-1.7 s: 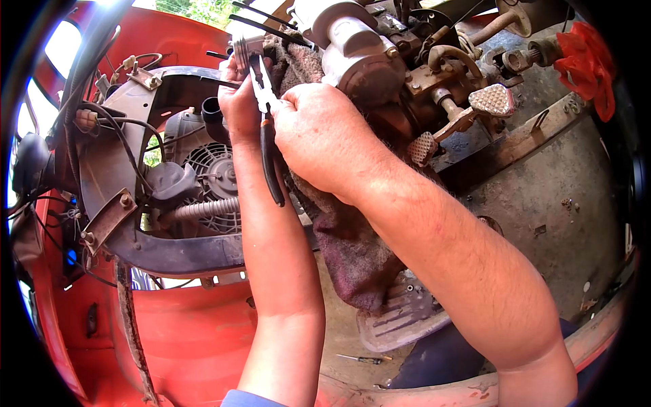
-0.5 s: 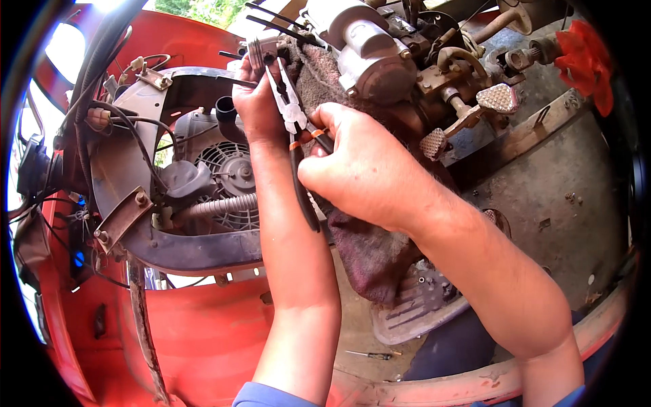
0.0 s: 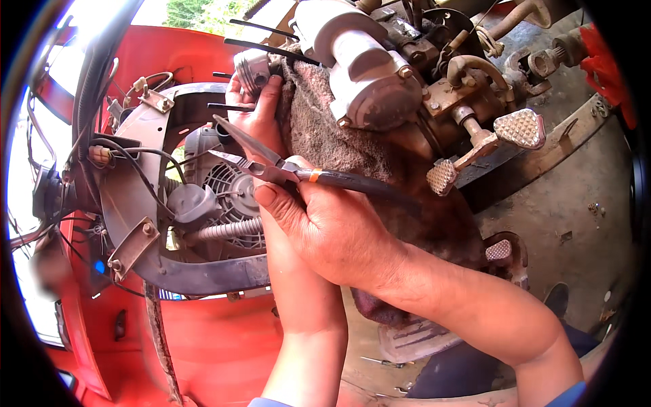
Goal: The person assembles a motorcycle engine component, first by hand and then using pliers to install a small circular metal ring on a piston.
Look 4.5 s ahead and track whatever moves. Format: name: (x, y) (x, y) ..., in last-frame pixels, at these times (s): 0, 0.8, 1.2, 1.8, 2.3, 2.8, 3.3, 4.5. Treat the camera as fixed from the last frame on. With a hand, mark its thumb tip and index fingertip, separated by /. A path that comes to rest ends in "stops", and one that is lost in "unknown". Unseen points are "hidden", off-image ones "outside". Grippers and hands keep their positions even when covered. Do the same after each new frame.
long-nose pliers with black handles: (300, 177) (302, 101) (289, 91) (293, 89) (302, 79) (288, 93) (284, 93) (289, 84)
left hand: (277, 77)/(255, 67) (278, 73)/(256, 65) (277, 69)/(248, 60) (273, 73)/(254, 60) (273, 75)/(252, 62) (269, 78)/(247, 64) (261, 83)/(244, 67) (263, 86)/(251, 66)
right hand: (261, 196)/(280, 179) (274, 119)/(280, 135) (266, 90)/(263, 105) (270, 101)/(269, 112) (277, 97)/(278, 116) (269, 100)/(263, 114) (267, 102)/(264, 125) (270, 95)/(267, 114)

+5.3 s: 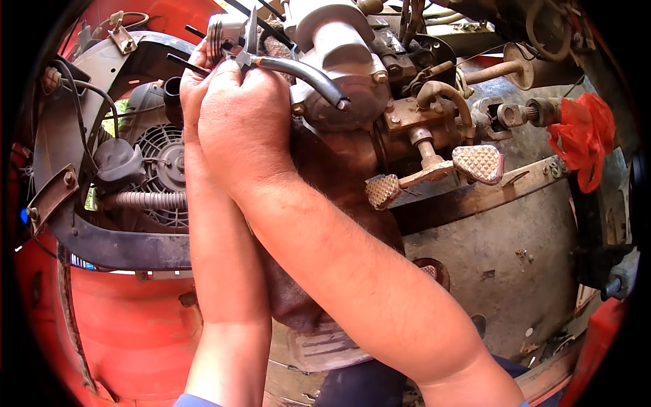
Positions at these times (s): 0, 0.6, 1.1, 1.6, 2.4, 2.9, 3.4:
long-nose pliers with black handles: (252, 62) (243, 67) (245, 70) (260, 66) (263, 66) (296, 97) (466, 380)
silver engine piston: (225, 37) (218, 36) (219, 41) (232, 38) (238, 36) (236, 39) (251, 31)
left hand: (230, 59)/(227, 36) (229, 61)/(226, 39) (226, 59)/(223, 37) (234, 60)/(227, 36) (244, 54)/(231, 31) (250, 54)/(224, 31) (253, 52)/(232, 35)
right hand: (233, 64)/(221, 82) (229, 67)/(217, 81) (226, 68)/(216, 78) (232, 69)/(224, 84) (239, 67)/(228, 90) (247, 100)/(238, 122) (475, 386)/(537, 246)

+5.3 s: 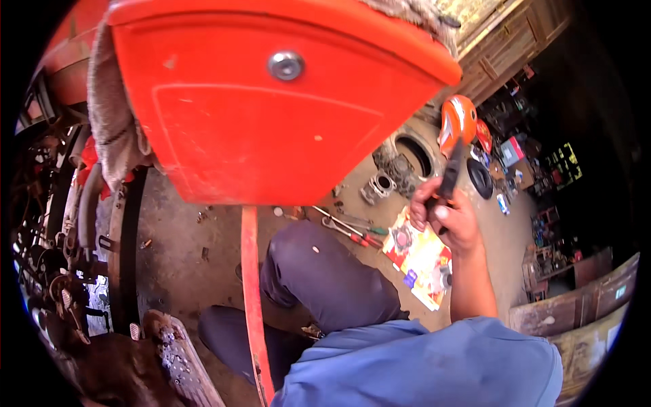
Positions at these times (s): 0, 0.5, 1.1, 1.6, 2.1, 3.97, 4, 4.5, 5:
long-nose pliers with black handles: (449, 181) (370, 269) hidden hidden hidden hidden hidden hidden hidden
right hand: (439, 213)/(419, 194) (370, 282)/(379, 274) (254, 303)/(225, 280) unknown

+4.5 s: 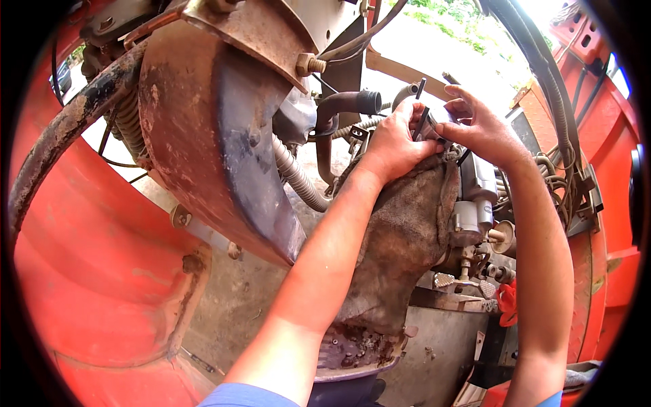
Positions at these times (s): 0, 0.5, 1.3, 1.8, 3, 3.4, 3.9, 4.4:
silver engine piston: (432, 124) (434, 124) (434, 124) (435, 121) (430, 115) (422, 112) (429, 116) (433, 117)
left hand: (444, 147)/(426, 108) (444, 146)/(425, 111) (443, 147)/(424, 108) (441, 146)/(428, 110) (422, 125)/(420, 109) (413, 116)/(413, 106) (423, 124)/(421, 107) (431, 133)/(420, 109)
right hand: (439, 125)/(448, 89) (430, 120)/(452, 97) (433, 124)/(446, 91) (445, 129)/(445, 89) (473, 154)/(469, 121) (476, 162)/(474, 138) (475, 161)/(476, 139) (453, 154)/(458, 111)

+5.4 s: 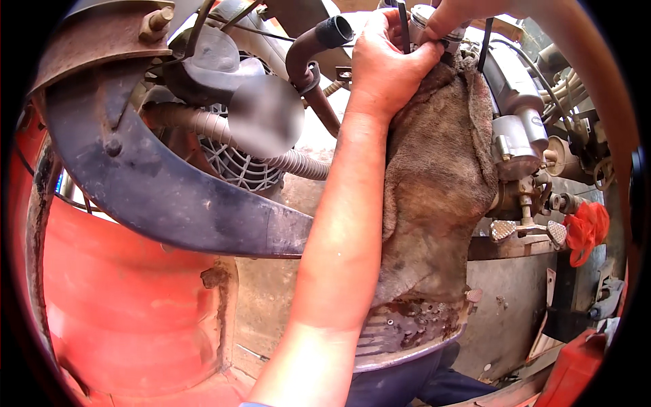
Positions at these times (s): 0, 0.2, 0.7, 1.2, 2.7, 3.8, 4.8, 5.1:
silver engine piston: (431, 28) (432, 28) (431, 28) (425, 25) (431, 31) (410, 27) (424, 30) (426, 29)
left hand: (443, 45)/(409, 17) (444, 45)/(410, 17) (449, 53)/(428, 30) (433, 45)/(420, 25) (443, 53)/(428, 27) (428, 56)/(416, 33) (452, 49)/(430, 30) (451, 50)/(426, 28)

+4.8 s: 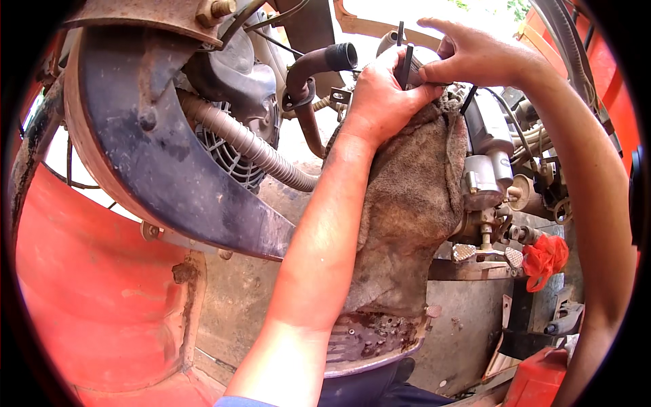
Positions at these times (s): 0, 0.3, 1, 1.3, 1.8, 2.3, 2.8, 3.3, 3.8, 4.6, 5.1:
silver engine piston: (421, 69) (423, 69) (431, 69) (420, 67) (421, 68) (424, 69) (426, 72) (424, 68) (421, 67) (400, 71) (401, 66)
left hand: (442, 91)/(426, 69) (441, 91)/(423, 67) (442, 92)/(427, 69) (439, 92)/(422, 71) (443, 87)/(424, 67) (440, 91)/(422, 71) (440, 92)/(426, 70) (438, 90)/(420, 72) (437, 90)/(418, 73) (412, 97)/(389, 61) (403, 113)/(352, 65)
right hand: (425, 78)/(413, 24) (413, 73)/(417, 33) (424, 67)/(426, 32) (424, 78)/(419, 28) (432, 85)/(410, 28) (411, 70)/(414, 32) (401, 65)/(420, 33) (428, 84)/(430, 30) (428, 89)/(426, 35) (560, 203)/(557, 136) outside/(510, 367)

